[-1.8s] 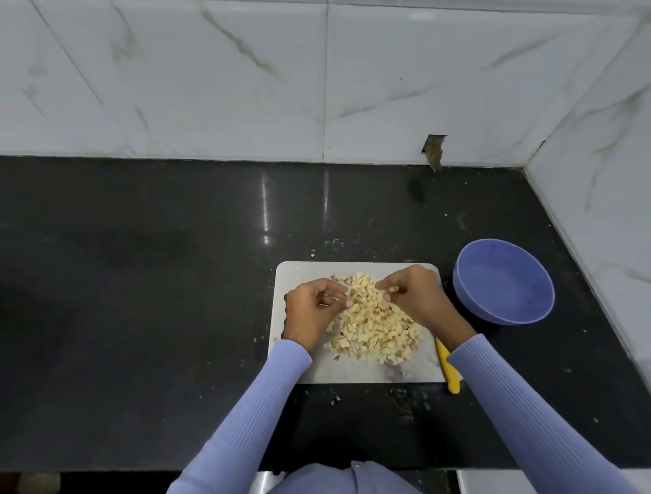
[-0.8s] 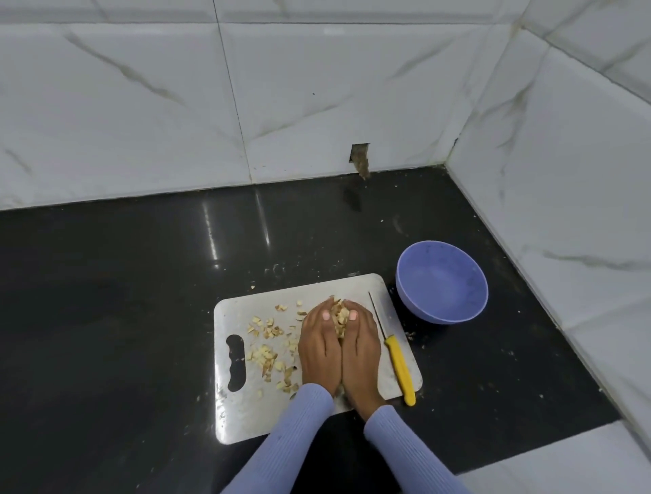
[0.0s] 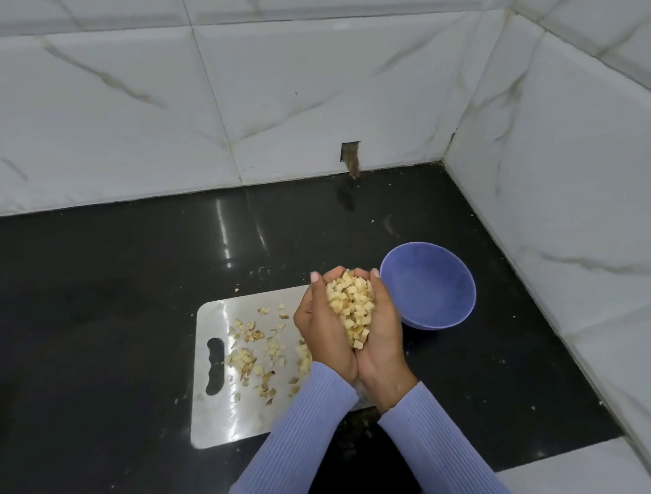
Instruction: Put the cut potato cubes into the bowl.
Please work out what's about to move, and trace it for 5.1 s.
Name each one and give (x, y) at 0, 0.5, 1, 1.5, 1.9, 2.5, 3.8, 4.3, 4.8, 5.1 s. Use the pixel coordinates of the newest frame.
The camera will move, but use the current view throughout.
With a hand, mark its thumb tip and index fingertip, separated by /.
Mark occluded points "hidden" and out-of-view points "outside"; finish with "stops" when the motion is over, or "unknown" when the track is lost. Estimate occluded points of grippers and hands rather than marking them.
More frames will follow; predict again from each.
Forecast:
bunch of potato cubes: (351, 304) (426, 279) (421, 295) stops
bunch of potato cubes: (259, 359) (259, 359) (259, 359) (259, 359) (259, 359) (259, 359) (259, 359) (284, 349) (293, 322) (302, 326)
left hand: (322, 274)/(350, 274) (385, 239)/(429, 247) (378, 233)/(423, 238) (394, 226)/(425, 232) (455, 282)/(453, 270) (408, 270)/(423, 261) (259, 380)/(255, 366) (243, 328)/(251, 306) (280, 320)/(288, 302) (277, 315)/(301, 296)
right hand: (366, 275)/(349, 276) (459, 237)/(442, 247) (417, 269)/(422, 256) (436, 262)/(433, 251) (500, 233)/(460, 232) (438, 281)/(436, 263) (333, 317)/(324, 308) (302, 322)/(296, 307) (286, 329)/(293, 308) (304, 312)/(292, 308)

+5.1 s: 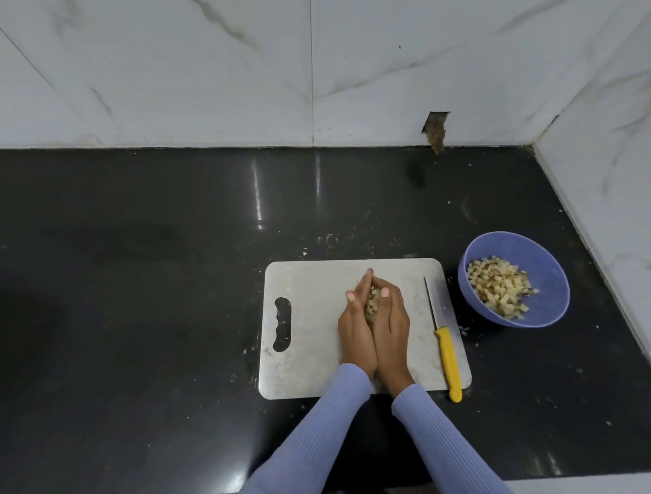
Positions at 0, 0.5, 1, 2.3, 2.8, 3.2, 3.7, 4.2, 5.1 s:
bunch of potato cubes: (372, 301) (389, 309) (509, 266) (502, 290) stops
left hand: (355, 288)/(376, 272) (367, 279)/(396, 278) (492, 223)/(532, 232) (481, 208)/(518, 211) (554, 284)/(555, 274) (540, 269)/(541, 259) (555, 260)/(541, 260) (535, 266)/(549, 256) (507, 274)/(523, 270)
right hand: (382, 289)/(366, 282) (401, 285)/(394, 281) (543, 238)/(539, 237) (525, 257)/(522, 251) (583, 240)/(572, 237) (595, 246)/(584, 241) (608, 242)/(575, 239) (625, 229)/(594, 220) (558, 241)/(553, 236)

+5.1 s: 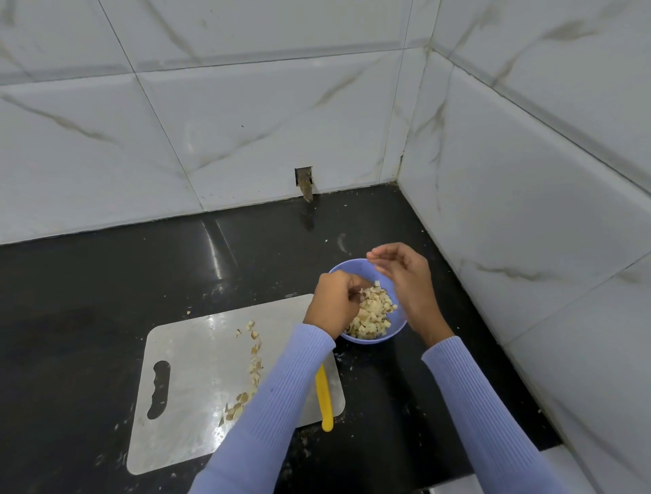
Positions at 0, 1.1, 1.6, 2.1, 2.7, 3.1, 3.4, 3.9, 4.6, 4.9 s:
small bunch of potato bits: (252, 377) (252, 377) (248, 380) (243, 358) (246, 366) (233, 362) (224, 365) (265, 360) (289, 322) (351, 290)
left hand: (354, 296)/(368, 290) (257, 344)/(264, 329) (218, 443)/(213, 421) (220, 361)/(222, 353) (220, 361)/(245, 349) (202, 353)/(210, 337) (204, 368)/(215, 343) (240, 378)/(244, 347) (243, 370)/(243, 366) (246, 342)/(245, 340)
right hand: (382, 259)/(373, 256) (286, 366)/(289, 362) (228, 417)/(254, 374) (265, 330)/(256, 319) (256, 385)/(265, 355) (232, 383)/(240, 335) (220, 372)/(210, 349) (275, 351)/(263, 346) (284, 315)/(282, 313) (363, 278)/(352, 287)

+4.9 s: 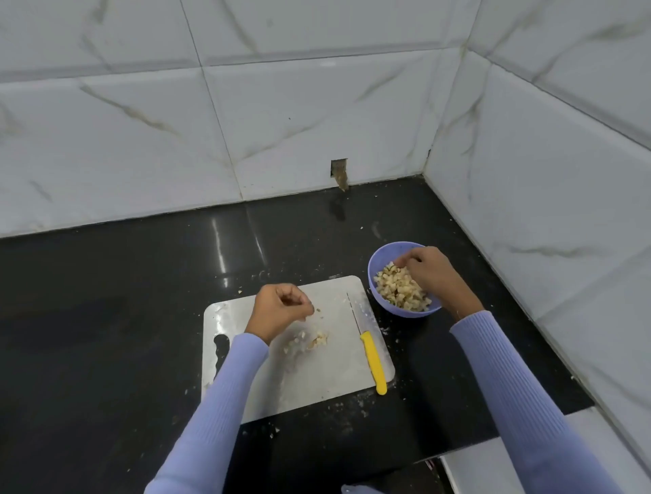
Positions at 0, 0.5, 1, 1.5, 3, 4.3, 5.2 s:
pinch of potato bits: (317, 339) (317, 339) (317, 339) (317, 339) (317, 339) (338, 299) (426, 273)
left hand: (306, 314)/(307, 311) (395, 270)/(400, 263) (393, 265)/(400, 255) (386, 269)/(394, 260) (272, 348)/(286, 331) (295, 339)/(297, 337) (404, 280)/(406, 269)
right hand: (412, 256)/(400, 266) (422, 267)/(411, 264) (427, 270)/(424, 262) (419, 268)/(416, 261) (315, 349)/(337, 313) (344, 292)/(340, 288) (424, 277)/(422, 273)

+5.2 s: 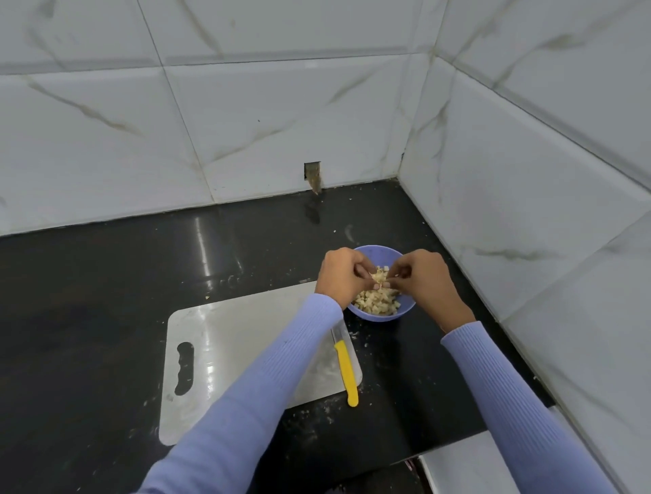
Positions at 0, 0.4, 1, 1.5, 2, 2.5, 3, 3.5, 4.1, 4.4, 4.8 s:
left hand: (370, 285)/(372, 274) (366, 273)/(377, 263) (354, 272)/(365, 264) (305, 288)/(314, 282) (232, 350)/(241, 337) (261, 355)/(267, 335) (272, 344)/(282, 332) (270, 338)/(279, 325) (271, 350)/(275, 335) (271, 335)/(279, 327) (324, 289)/(317, 279)
right hand: (391, 281)/(388, 278) (391, 278)/(387, 276) (388, 280)/(382, 275) (350, 302)/(339, 301) (287, 339)/(280, 335) (297, 341)/(284, 332) (300, 340)/(299, 322) (363, 274)/(364, 271) (334, 298)/(329, 296) (321, 309)/(316, 310) (380, 279)/(371, 277)

